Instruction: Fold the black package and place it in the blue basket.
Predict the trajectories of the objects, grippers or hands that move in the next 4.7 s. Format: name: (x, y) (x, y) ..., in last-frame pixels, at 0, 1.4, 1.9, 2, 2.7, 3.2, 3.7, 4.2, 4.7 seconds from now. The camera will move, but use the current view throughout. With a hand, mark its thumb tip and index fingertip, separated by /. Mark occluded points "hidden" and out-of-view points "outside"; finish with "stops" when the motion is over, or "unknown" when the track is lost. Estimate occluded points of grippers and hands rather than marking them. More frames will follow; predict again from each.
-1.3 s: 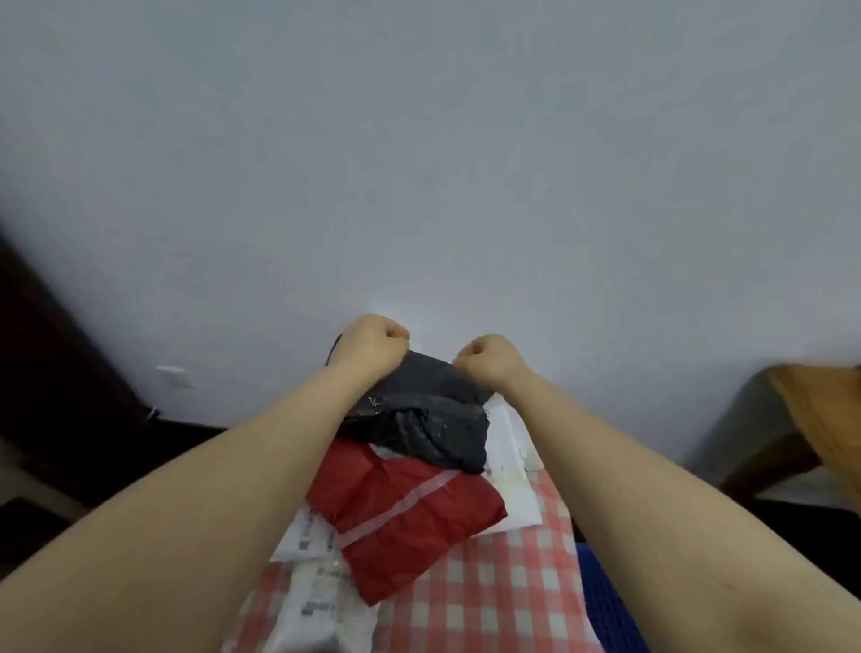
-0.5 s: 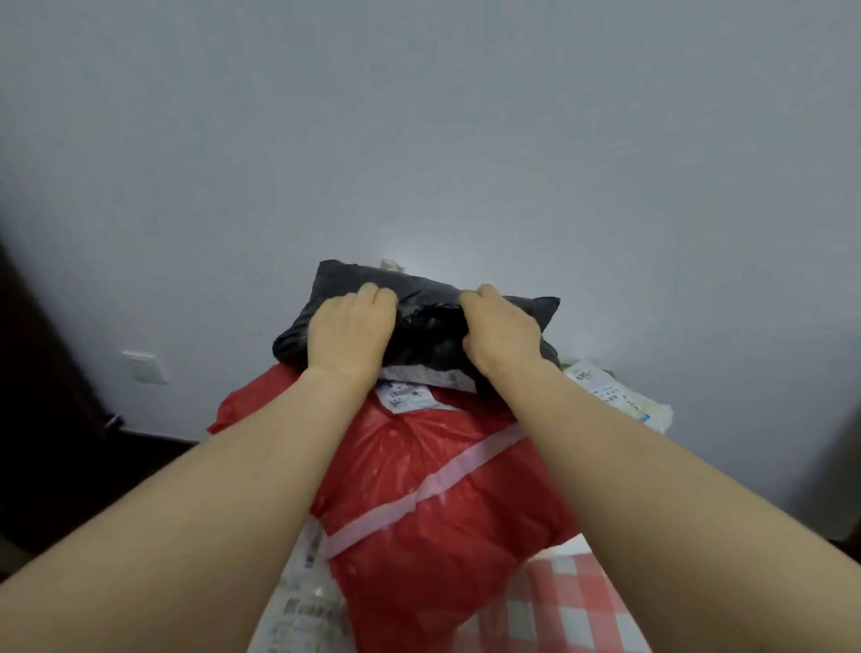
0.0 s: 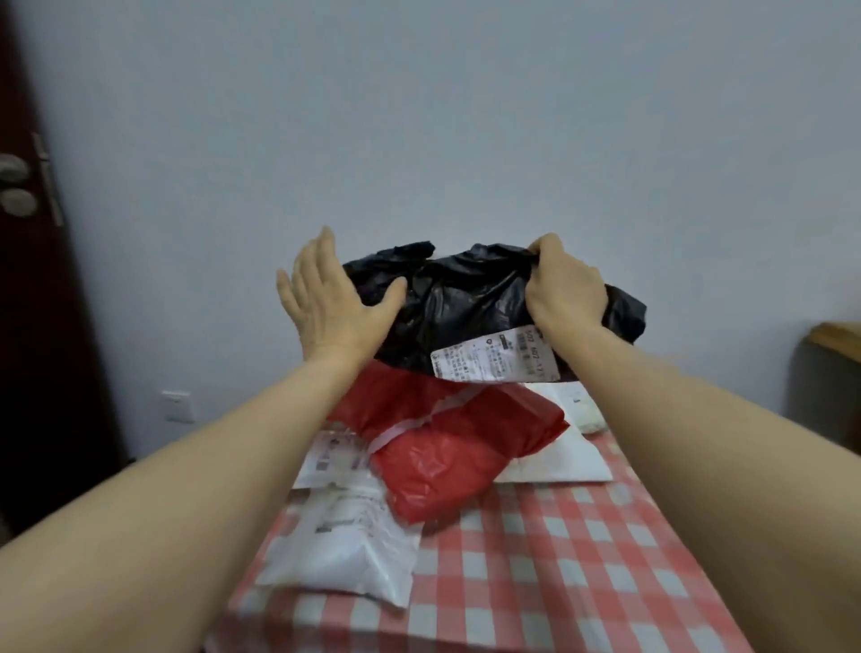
black plastic package: (464, 310) (583, 587) (598, 558) (594, 559) (590, 567) (563, 564) (578, 559) (579, 555) (565, 569)
left hand: (399, 276)/(325, 226) (562, 603)/(553, 507) (541, 555)/(548, 502) (563, 582)/(562, 520) (569, 562)/(553, 528) (533, 592)/(518, 495) (615, 602)/(604, 530) (608, 598)/(594, 543) (532, 606)/(520, 478)
right hand: (551, 266)/(539, 247) (604, 584)/(596, 511) (619, 513)/(617, 448) (618, 526)/(622, 478) (585, 537)/(589, 514) (559, 576)/(569, 525) (658, 579)/(625, 526) (645, 578)/(630, 539) (571, 571)/(575, 506)

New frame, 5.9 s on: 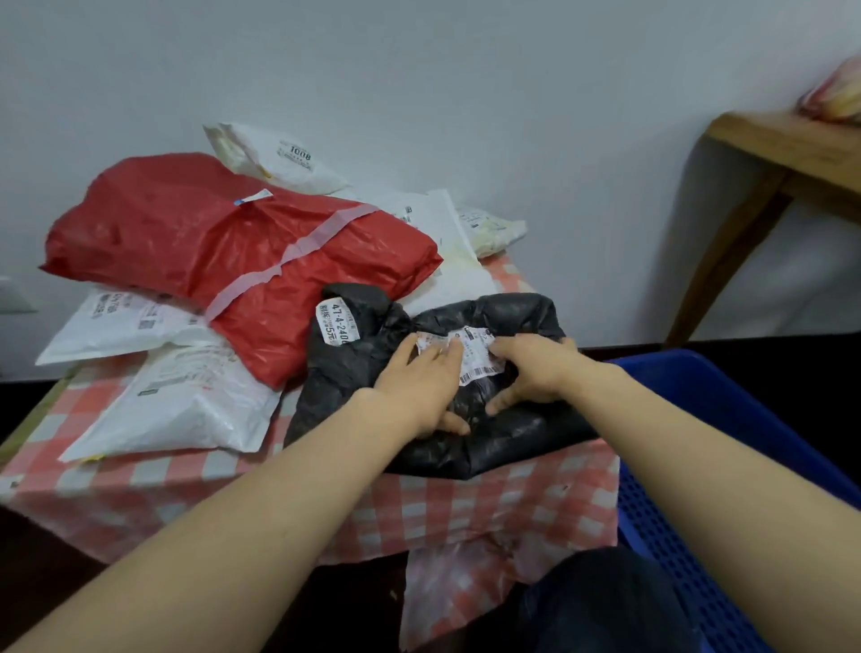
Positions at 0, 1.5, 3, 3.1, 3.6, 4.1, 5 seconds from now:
black plastic package: (451, 381) (430, 373) (431, 394) (432, 395) (433, 396) (460, 393) (461, 394)
left hand: (466, 422)/(455, 333) (480, 398)/(490, 366) (380, 403)/(373, 345) (368, 407)/(373, 349) (382, 404)/(390, 324) (470, 430)/(447, 346) (492, 392)/(476, 348)
right hand: (481, 409)/(496, 368) (504, 388)/(507, 364) (413, 378)/(404, 345) (415, 380)/(407, 339) (432, 412)/(419, 320) (490, 396)/(477, 341) (533, 336)/(518, 323)

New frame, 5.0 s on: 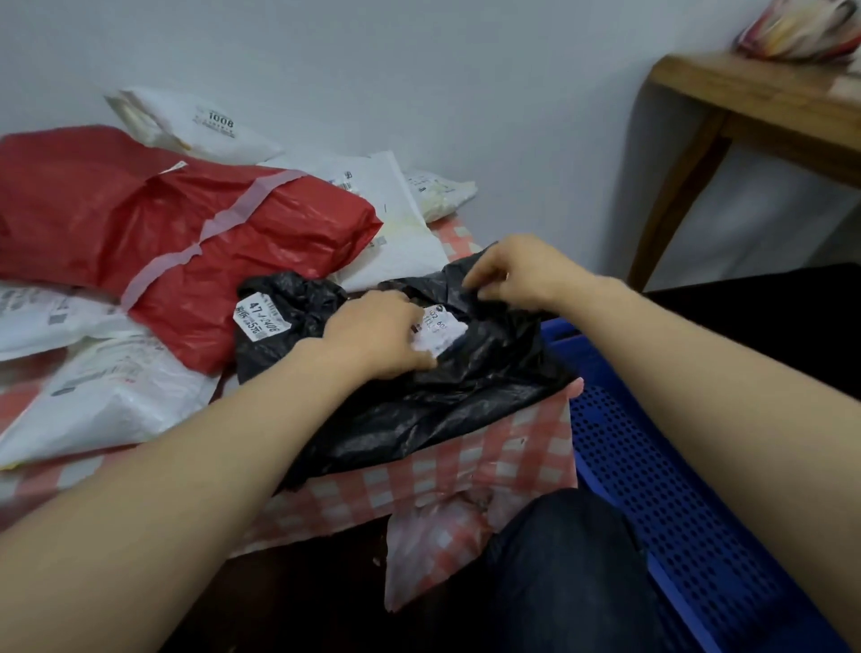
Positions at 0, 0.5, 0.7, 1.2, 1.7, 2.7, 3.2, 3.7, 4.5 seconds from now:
black plastic package: (410, 361) (396, 357) (398, 372) (392, 373) (383, 370) (391, 340) (399, 345) (393, 348) (434, 295)
left hand: (440, 356)/(423, 314) (430, 373)/(432, 297) (386, 364)/(357, 327) (372, 417)/(342, 342) (330, 404)/(319, 351) (393, 348)/(392, 317) (433, 382)/(427, 302) (398, 394)/(406, 351) (380, 314)/(320, 241)
right hand: (478, 296)/(463, 284) (470, 323)/(467, 289) (422, 318)/(407, 287) (396, 376)/(389, 338) (362, 410)/(357, 347) (445, 338)/(448, 321) (466, 339)/(456, 304) (395, 347)/(393, 311) (478, 266)/(475, 269)

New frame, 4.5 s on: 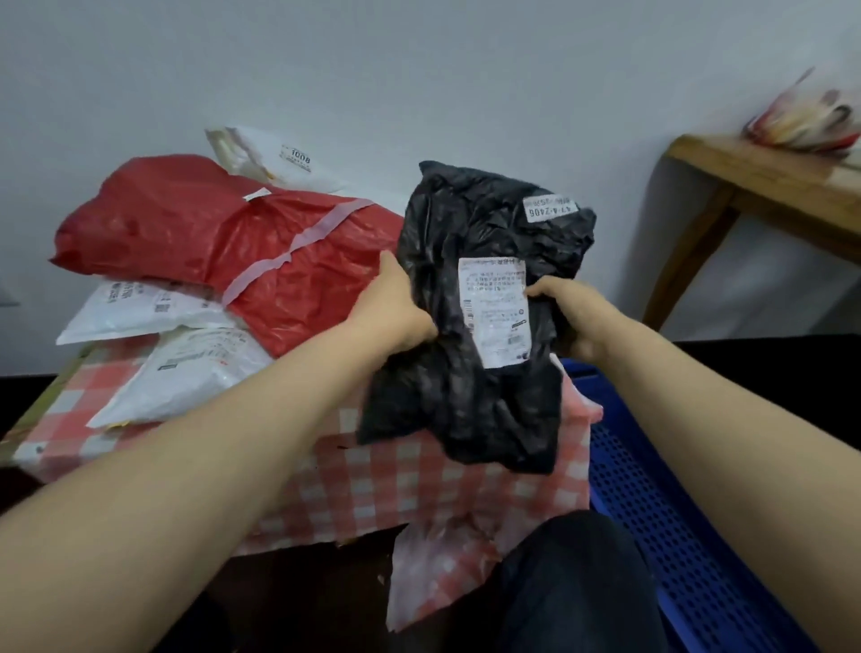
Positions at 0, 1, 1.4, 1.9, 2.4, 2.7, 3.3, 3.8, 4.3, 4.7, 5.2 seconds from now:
black plastic package: (482, 316) (430, 352) (424, 344) (432, 351) (429, 354) (425, 358) (421, 370) (421, 374) (422, 372) stops
left hand: (439, 326)/(390, 262) (418, 340)/(415, 314) (390, 395)/(393, 366) (454, 369)/(442, 354) (461, 349)/(466, 328) (463, 389)/(455, 362) (422, 387)/(411, 326) (420, 382)/(411, 331) (423, 378)/(413, 316) (441, 401)/(411, 328) (438, 406)/(413, 338)
right hand: (521, 295)/(516, 298) (461, 337)/(454, 319) (417, 394)/(414, 364) (494, 382)/(481, 321) (508, 343)/(497, 333) (501, 386)/(480, 344) (468, 357)/(451, 311) (468, 357)/(449, 306) (468, 351)/(440, 315) (416, 367)/(423, 320) (417, 369)/(422, 331)

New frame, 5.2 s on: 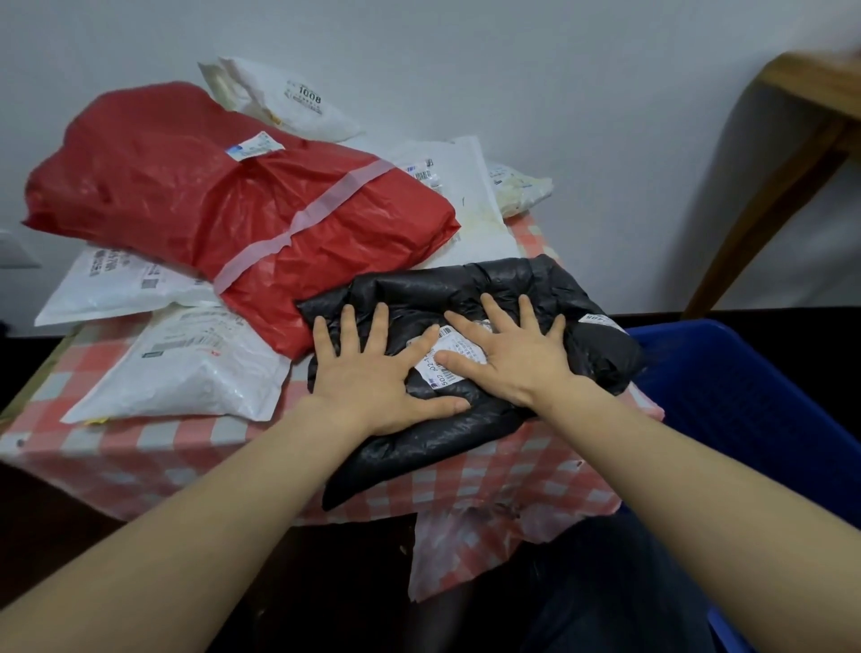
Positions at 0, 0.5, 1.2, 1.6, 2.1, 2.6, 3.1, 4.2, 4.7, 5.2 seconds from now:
black plastic package: (455, 361) (456, 346) (442, 344) (433, 358) (435, 358) (452, 363) (446, 363) (494, 305) (494, 302) (455, 310)
left hand: (465, 403)/(437, 319) (434, 458)/(448, 349) (497, 316)/(488, 278) (499, 336)/(486, 296) (489, 329)/(475, 295) (406, 338)/(399, 298) (406, 334)/(399, 295) (448, 323)/(440, 283) (407, 319)/(419, 279) (501, 319)/(503, 279)
right hand: (441, 356)/(449, 309) (586, 389)/(525, 313) (515, 298)/(508, 264) (497, 319)/(499, 289) (499, 317)/(500, 292) (405, 326)/(417, 295) (443, 306)/(443, 292) (458, 325)/(470, 288) (482, 306)/(482, 280) (540, 301)/(541, 265)

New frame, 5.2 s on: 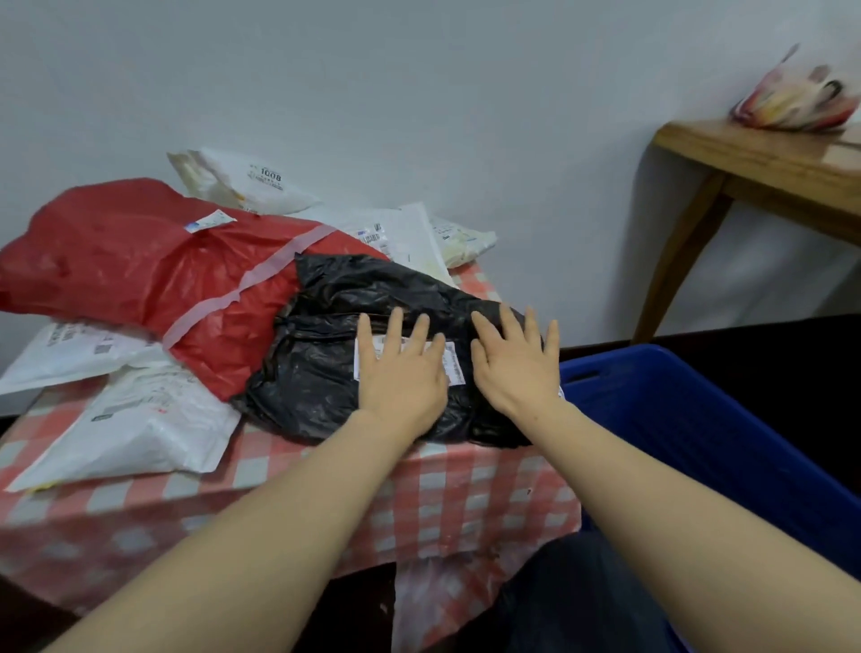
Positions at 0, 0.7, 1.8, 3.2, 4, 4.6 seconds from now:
black plastic package: (404, 353) (404, 363) (404, 367) (406, 374) (407, 375) (402, 384)
left hand: (444, 357)/(445, 322) (450, 370)/(445, 349) (397, 311)/(392, 265) (393, 386)/(368, 347) (392, 386)/(366, 349) (437, 356)/(423, 325)
right hand: (478, 338)/(478, 306) (475, 362)/(478, 350) (412, 318)/(418, 294) (422, 395)/(447, 354) (424, 391)/(447, 355) (436, 348)/(454, 324)

